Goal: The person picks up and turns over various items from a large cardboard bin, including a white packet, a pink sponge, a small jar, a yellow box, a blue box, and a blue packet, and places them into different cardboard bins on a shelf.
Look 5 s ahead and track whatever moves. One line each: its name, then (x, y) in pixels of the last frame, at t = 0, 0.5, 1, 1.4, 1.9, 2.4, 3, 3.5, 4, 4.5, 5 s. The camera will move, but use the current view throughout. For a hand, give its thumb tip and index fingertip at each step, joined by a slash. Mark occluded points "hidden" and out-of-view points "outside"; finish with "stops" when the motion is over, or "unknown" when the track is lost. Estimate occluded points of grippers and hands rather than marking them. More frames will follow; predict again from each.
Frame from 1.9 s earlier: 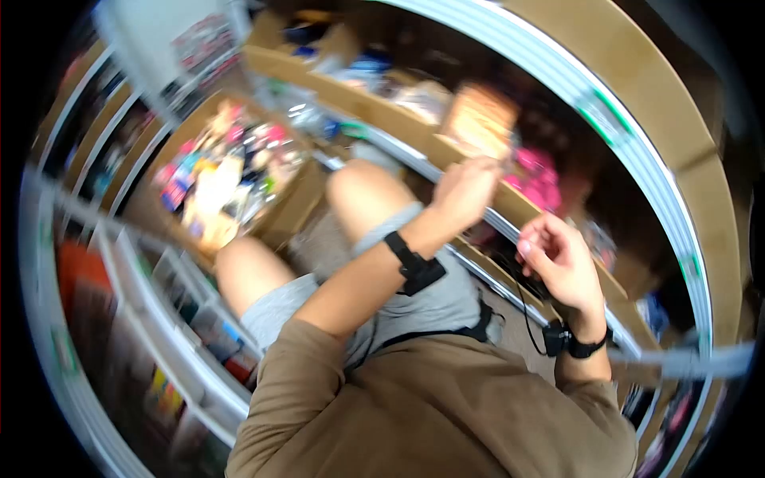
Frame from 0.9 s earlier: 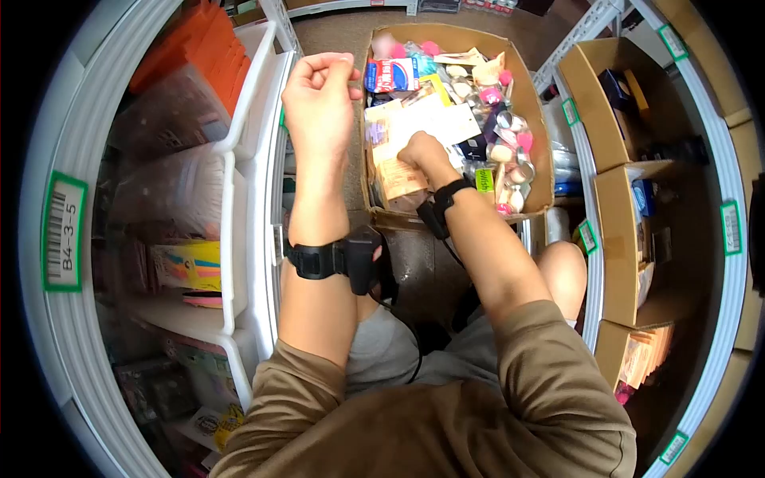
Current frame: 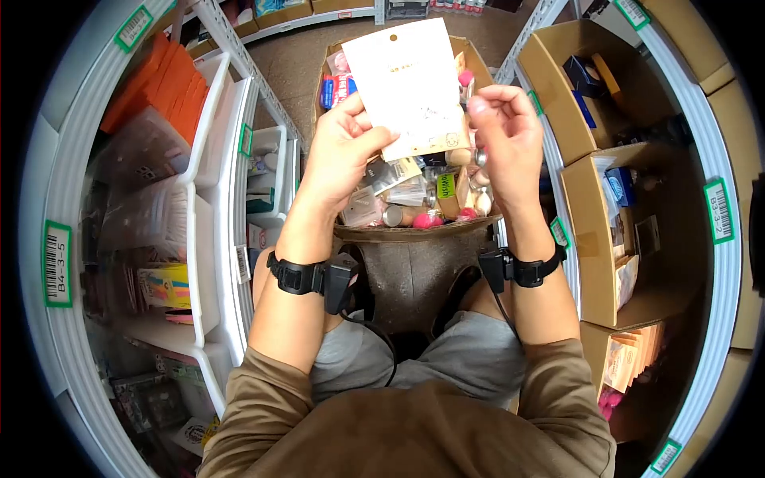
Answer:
peach packet with white back: (406, 90) (426, 86) (574, 208) (629, 379) (628, 359) (616, 355) (622, 356) (626, 343) (625, 339) (628, 350) (624, 345)
bunch of peach packets: (632, 355) (632, 355) (632, 355) (632, 355) (632, 355) (632, 355) (654, 365) (655, 344) (657, 339) (658, 359) (658, 385)
left hand: (398, 125)/(398, 91) (410, 111)/(413, 86) (548, 190)/(549, 183) (588, 385)/(599, 368) (593, 379)/(619, 360) (606, 383)/(621, 366) (587, 377)/(615, 359) (591, 377)/(614, 357) stops
right hand: (472, 99)/(478, 93) (468, 111)/(466, 108) (580, 241)/(582, 205) (623, 398)/(636, 388) (631, 379)/(633, 387) (614, 371)/(619, 364) (634, 365)/(668, 365) (621, 351)/(654, 322) (629, 339)/(653, 315) (624, 360)/(652, 335) (617, 359)/(642, 335)

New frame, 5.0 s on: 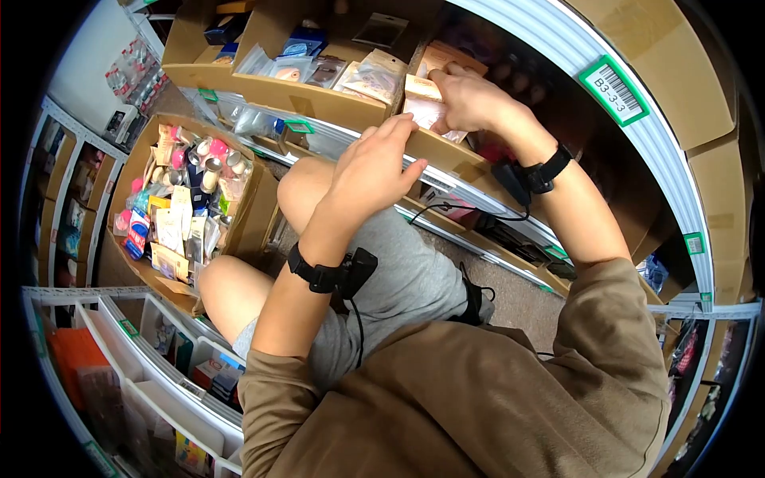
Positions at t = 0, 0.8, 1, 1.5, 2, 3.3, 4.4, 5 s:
peach packet with white back: (428, 105) (455, 128) (457, 132) (473, 124) (473, 124) hidden hidden hidden
bunch of peach packets: (447, 62) (447, 62) (447, 62) (445, 86) (447, 91) (462, 102) (457, 101) (472, 91)
left hand: (420, 157)/(412, 121) (416, 163)/(412, 130) (416, 163)/(412, 130) (445, 142)/(421, 92) (440, 141)/(423, 91) (445, 150)/(440, 138) (506, 185)/(511, 171) (519, 151)/(506, 113)
right hand: (443, 120)/(435, 79) (472, 139)/(438, 117) (476, 137)/(442, 111) (456, 72)/(463, 47) (459, 62)/(440, 47) (456, 78)/(429, 49) (461, 85)/(459, 63) (468, 55)/(455, 26)

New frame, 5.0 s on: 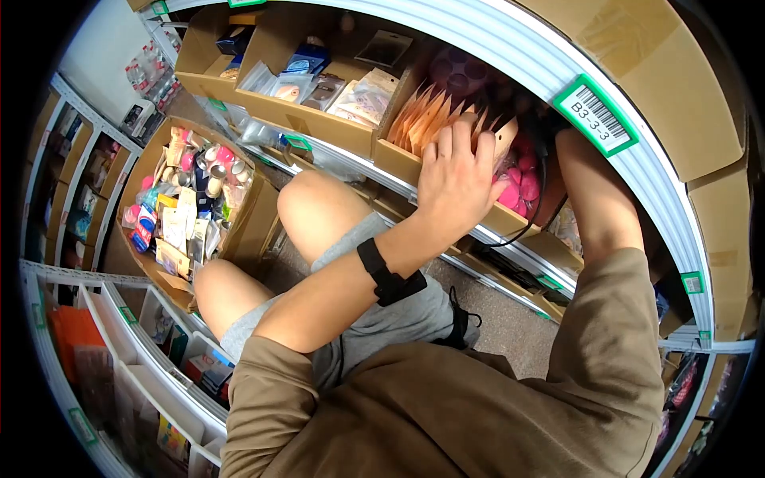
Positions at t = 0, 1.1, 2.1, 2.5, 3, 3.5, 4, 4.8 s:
bunch of peach packets: (440, 119) (442, 126) (463, 125) (465, 118) (459, 132) (463, 125) stops
left hand: (504, 179)/(489, 139) (439, 162)/(420, 103) (439, 102)/(463, 80) (438, 113)/(449, 96) (462, 111)/(416, 108) (444, 151)/(435, 128) (457, 149)/(441, 124) (445, 149)/(425, 108)
right hand: (464, 77)/(452, 46) (490, 180)/(465, 136) (476, 176)/(466, 147) (457, 163)/(438, 130) (475, 159)/(477, 118) (498, 116)/(479, 78) (458, 95)/(447, 87) (451, 84)/(461, 61)

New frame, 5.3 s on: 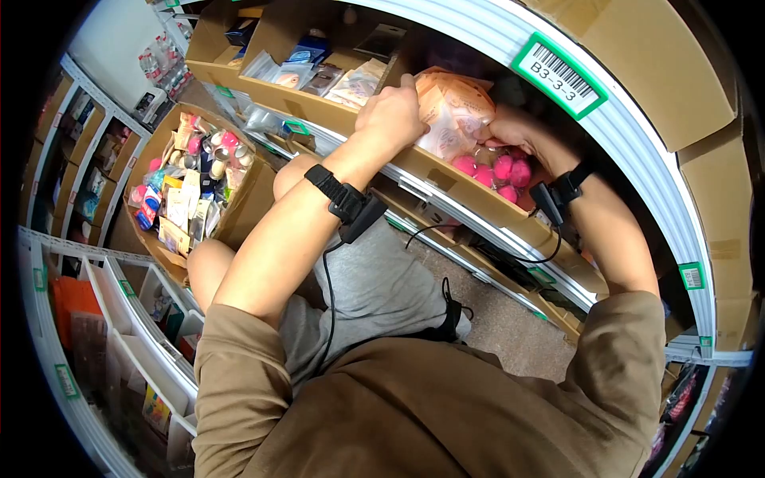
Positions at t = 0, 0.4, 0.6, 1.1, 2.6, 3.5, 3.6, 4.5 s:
bunch of peach packets: (454, 110) (440, 97) (437, 90) (433, 90) (425, 96) (439, 100) (441, 101) (429, 98)
left hand: (426, 125)/(404, 90) (421, 119)/(407, 84) (435, 128)/(436, 102) (442, 141)/(433, 124) (416, 130)/(404, 91) (402, 115)/(395, 111) (395, 116)/(392, 106) (440, 137)/(438, 120)
right hand: (471, 133)/(475, 129) (432, 110)/(432, 101) (441, 113)/(440, 103) (444, 120)/(439, 110) (440, 87)/(455, 58) (486, 60)/(480, 41) (505, 70)/(497, 50) (449, 108)/(461, 89)

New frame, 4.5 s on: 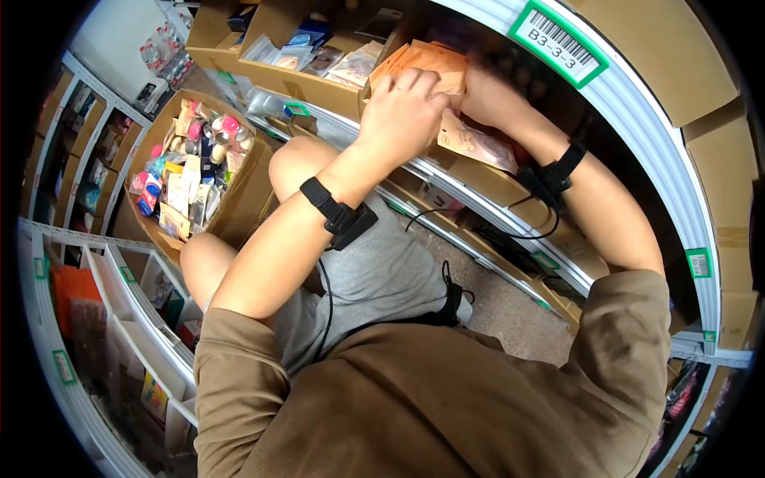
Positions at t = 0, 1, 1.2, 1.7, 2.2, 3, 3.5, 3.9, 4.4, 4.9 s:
pink sponge packets with green tops: hidden hidden hidden (483, 104) (486, 110) (482, 103) (483, 99) (486, 105) (463, 112) (467, 120)
left hand: (440, 114)/(438, 97) (406, 87)/(399, 70) (449, 132)/(454, 118) (454, 141)/(450, 132) (387, 124)/(394, 112) (262, 135)/(268, 125) (259, 136)/(267, 128) (266, 144)/(272, 135) (291, 152)/(299, 141) (282, 152)/(286, 139)
right hand: (450, 87)/(462, 68) (447, 99)/(447, 85) (451, 109)/(453, 90) (486, 126)/(498, 123) (498, 104)/(491, 92) (498, 113)/(502, 99) (487, 67)/(480, 53) (493, 73)/(485, 67) (474, 112)/(474, 107) (490, 93)/(468, 72)

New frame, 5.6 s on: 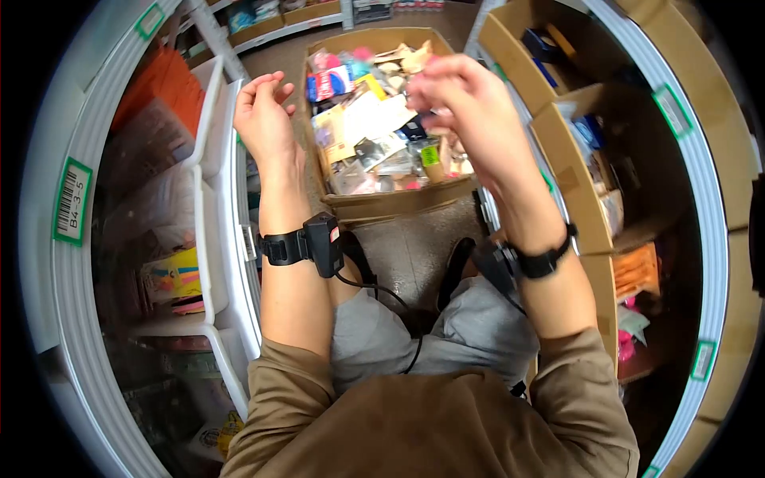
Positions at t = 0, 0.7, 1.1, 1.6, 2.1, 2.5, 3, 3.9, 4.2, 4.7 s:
clear packet with purple item: hidden (326, 119) (359, 92) (444, 56) (576, 100) (604, 121) (583, 121) (594, 141) stops
white packet with hang hole: hidden (334, 140) (400, 90) (449, 44) (489, 66) (467, 55) (511, 66) (534, 90) (540, 95) (634, 198)
left hand: (270, 77)/(271, 73) (269, 78)/(268, 74) (367, 110)/(349, 59) (436, 77)/(427, 58) (483, 82)/(469, 65) (457, 59)/(443, 53) (509, 90)/(484, 63) (501, 96)/(501, 84) (513, 104)/(511, 89) (629, 189)/(618, 181)
right hand: (422, 80)/(423, 73) (335, 115)/(344, 110) (405, 79)/(401, 83) (464, 69)/(480, 57) (568, 93)/(571, 93) (614, 120)/(610, 113) (594, 137)/(591, 126) (559, 80)/(551, 66) (559, 82)/(552, 76) (620, 287)/(629, 260)

